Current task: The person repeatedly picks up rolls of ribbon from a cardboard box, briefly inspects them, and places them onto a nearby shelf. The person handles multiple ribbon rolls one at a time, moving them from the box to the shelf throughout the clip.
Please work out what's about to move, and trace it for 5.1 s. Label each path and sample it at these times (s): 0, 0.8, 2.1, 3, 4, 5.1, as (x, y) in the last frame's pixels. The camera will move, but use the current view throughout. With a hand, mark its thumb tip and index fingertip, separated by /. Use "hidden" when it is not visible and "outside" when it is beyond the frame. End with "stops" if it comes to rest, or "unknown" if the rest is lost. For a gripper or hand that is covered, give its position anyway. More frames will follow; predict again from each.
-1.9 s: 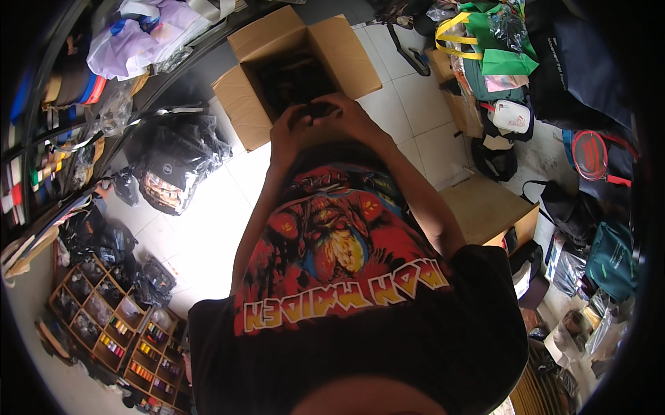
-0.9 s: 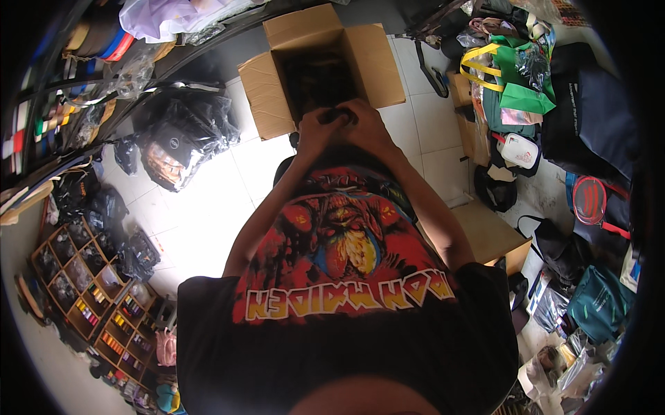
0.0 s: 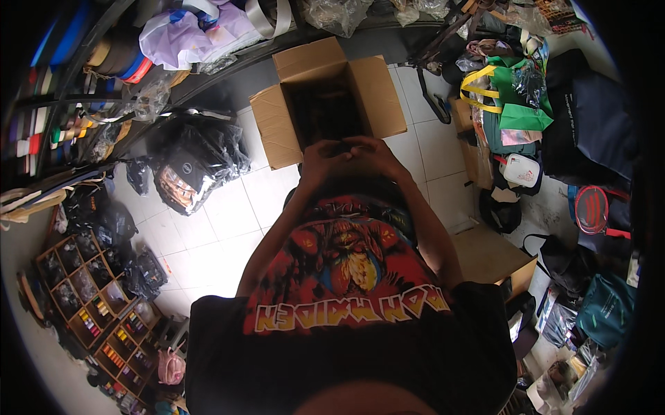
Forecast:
black ribbon roll: (341, 148) (355, 150) (356, 155) (351, 150) (351, 155) (369, 137)
left hand: (349, 157)/(337, 144) (354, 164)/(355, 144) (364, 167)/(360, 145) (366, 162)/(359, 140) (364, 166)/(361, 145) (362, 148)/(360, 130)
right hand: (352, 152)/(345, 140) (347, 157)/(357, 148) (358, 155)/(355, 152) (364, 146)/(354, 147) (354, 155)/(354, 151) (382, 131)/(370, 121)

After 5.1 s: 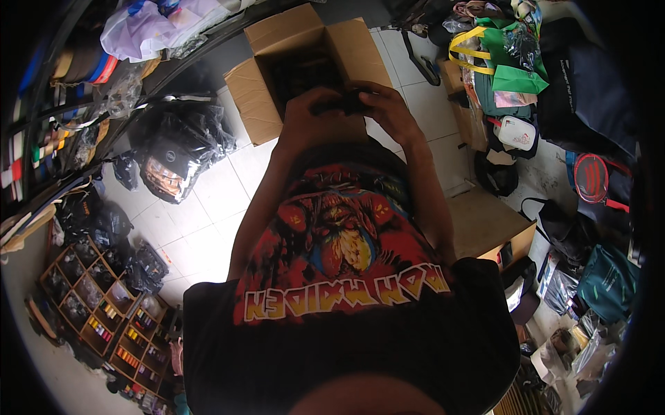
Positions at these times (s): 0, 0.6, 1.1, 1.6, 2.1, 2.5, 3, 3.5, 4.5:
black ribbon roll: (349, 102) (361, 102) (374, 85) (361, 90) (348, 94) (343, 85) (332, 86) (329, 71) hidden
left hand: (342, 114)/(339, 95) (341, 109)/(342, 102) (307, 78)/(313, 75) (339, 105)/(337, 88) (328, 107)/(329, 82) (334, 101)/(330, 80) (331, 105)/(323, 81) (326, 87)/(322, 67) (338, 88)/(334, 76)
right hand: (362, 95)/(348, 85) (377, 91)/(355, 79) (387, 78)/(371, 60) (356, 103)/(355, 73) (350, 109)/(343, 76) (342, 107)/(347, 65) (342, 104)/(341, 73) (334, 91)/(336, 58) unknown

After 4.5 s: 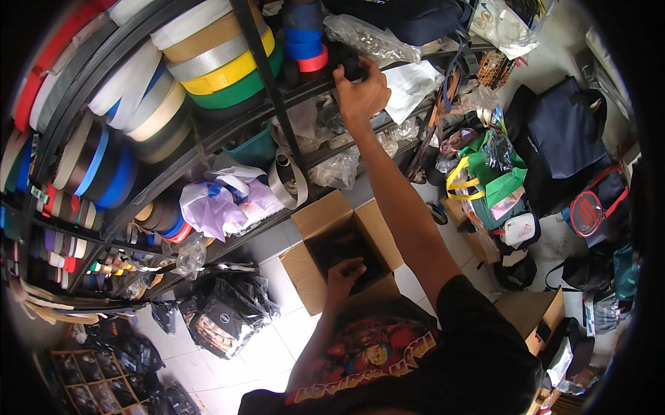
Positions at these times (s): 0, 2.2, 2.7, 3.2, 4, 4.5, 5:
black ribbon strip: hidden (357, 228) (431, 198) (420, 228) (390, 232) (376, 251) (333, 261)
left hand: (365, 268)/(361, 259) (352, 254)/(353, 246) (340, 258)/(346, 250) (340, 273)/(342, 269) (335, 277)/(332, 266) (328, 278)/(324, 262) (337, 263)/(334, 244)
right hand: (340, 69)/(360, 62) (383, 165)/(382, 150) unknown

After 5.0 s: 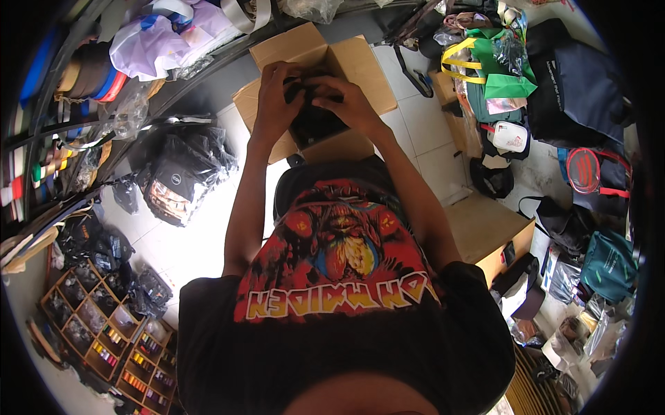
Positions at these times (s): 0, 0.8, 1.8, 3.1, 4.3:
black ribbon strip: (299, 91) (332, 101) stops
left hand: (304, 94)/(303, 69) (330, 107)/(329, 96) (331, 113)/(329, 99) (329, 112)/(326, 99) (327, 108)/(327, 105)
right hand: (315, 104)/(311, 80) (338, 108)/(338, 96) (339, 114)/(338, 100) (339, 110)/(338, 98) (336, 109)/(337, 96)

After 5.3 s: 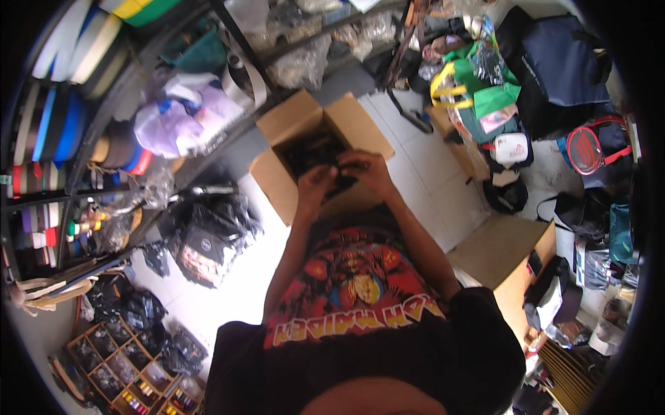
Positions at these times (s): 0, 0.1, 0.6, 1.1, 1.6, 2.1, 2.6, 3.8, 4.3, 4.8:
left hand: (335, 173)/(333, 168) (333, 173)/(330, 168) (336, 180)/(330, 166) (334, 173)/(331, 168) (325, 167)/(322, 166) (323, 168)/(317, 159) (328, 168)/(322, 157) (329, 165)/(325, 153) (330, 167)/(324, 150) (329, 166)/(318, 153)

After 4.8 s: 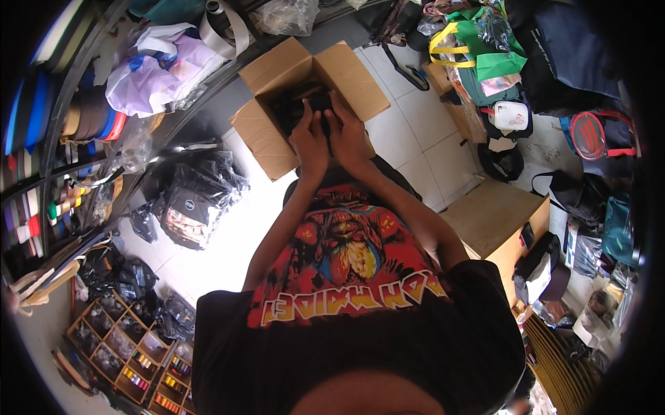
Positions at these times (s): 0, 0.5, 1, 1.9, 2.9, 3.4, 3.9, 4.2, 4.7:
black ribbon strip: (321, 109) (322, 118) (326, 125) (322, 121) (322, 117) (320, 122) (325, 120) (324, 124) (324, 130)
left hand: (319, 114)/(307, 101) (318, 116)/(310, 107) (319, 118)/(316, 115) (320, 119)/(313, 109) (321, 120)/(316, 110) (318, 127)/(318, 114) (323, 125)/(320, 114) (319, 118)/(314, 112) (320, 123)/(312, 113)
right hand: (328, 112)/(332, 95) (329, 119)/(329, 104) (330, 123)/(330, 106) (330, 123)/(330, 106) (330, 120)/(328, 105) (332, 122)/(329, 109) stops

